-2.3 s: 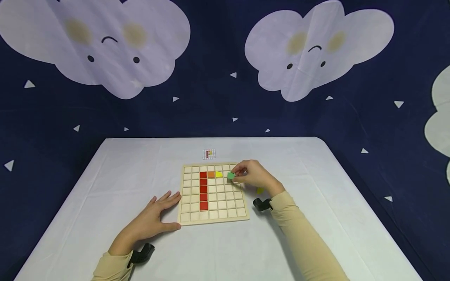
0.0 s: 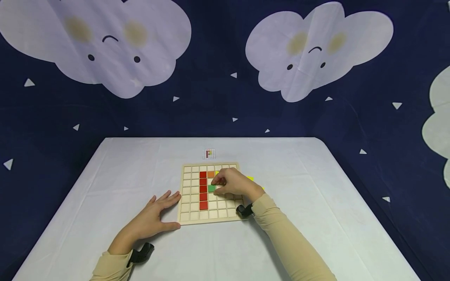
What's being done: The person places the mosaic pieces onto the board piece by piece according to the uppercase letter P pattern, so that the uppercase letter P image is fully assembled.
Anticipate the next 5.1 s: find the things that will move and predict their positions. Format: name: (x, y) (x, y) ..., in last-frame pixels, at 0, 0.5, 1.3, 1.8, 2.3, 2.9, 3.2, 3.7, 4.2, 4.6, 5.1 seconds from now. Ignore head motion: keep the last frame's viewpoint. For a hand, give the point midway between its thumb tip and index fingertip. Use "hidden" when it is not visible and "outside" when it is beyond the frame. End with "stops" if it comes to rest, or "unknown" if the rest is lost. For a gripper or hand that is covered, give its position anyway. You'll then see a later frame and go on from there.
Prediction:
yellow quarter-circle tile: (260, 190) (260, 190) (260, 190) (260, 190) (260, 189) (260, 189) (260, 189) (259, 189) (255, 187) (240, 184) (225, 186)
right hand: (214, 191) (216, 188) (246, 184) (262, 189) (263, 190) (263, 191) (261, 191) (259, 191) (255, 189) (240, 186) (225, 189)

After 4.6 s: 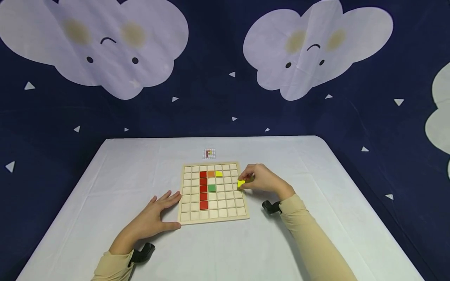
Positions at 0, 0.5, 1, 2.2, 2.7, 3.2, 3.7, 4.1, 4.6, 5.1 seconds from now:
yellow quarter-circle tile: (240, 183) (225, 186) (221, 187) stops
yellow square tile: (250, 179) (250, 179) (250, 179) (250, 179) (250, 179) (250, 178) (250, 178) (249, 177) (243, 175) (235, 174)
right hand: (240, 186) (225, 189) (220, 189) (235, 179) (248, 178) (252, 180) (253, 180) (252, 179) (246, 177) (238, 176)

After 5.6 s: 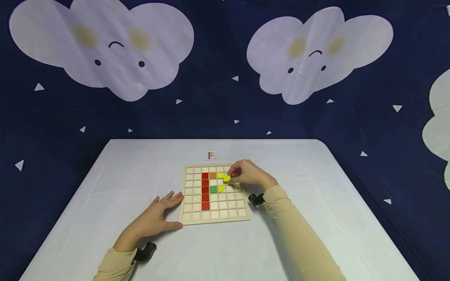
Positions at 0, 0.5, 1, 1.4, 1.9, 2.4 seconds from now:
right hand: (229, 180) (224, 182) (223, 183) (223, 183) (228, 168) unknown

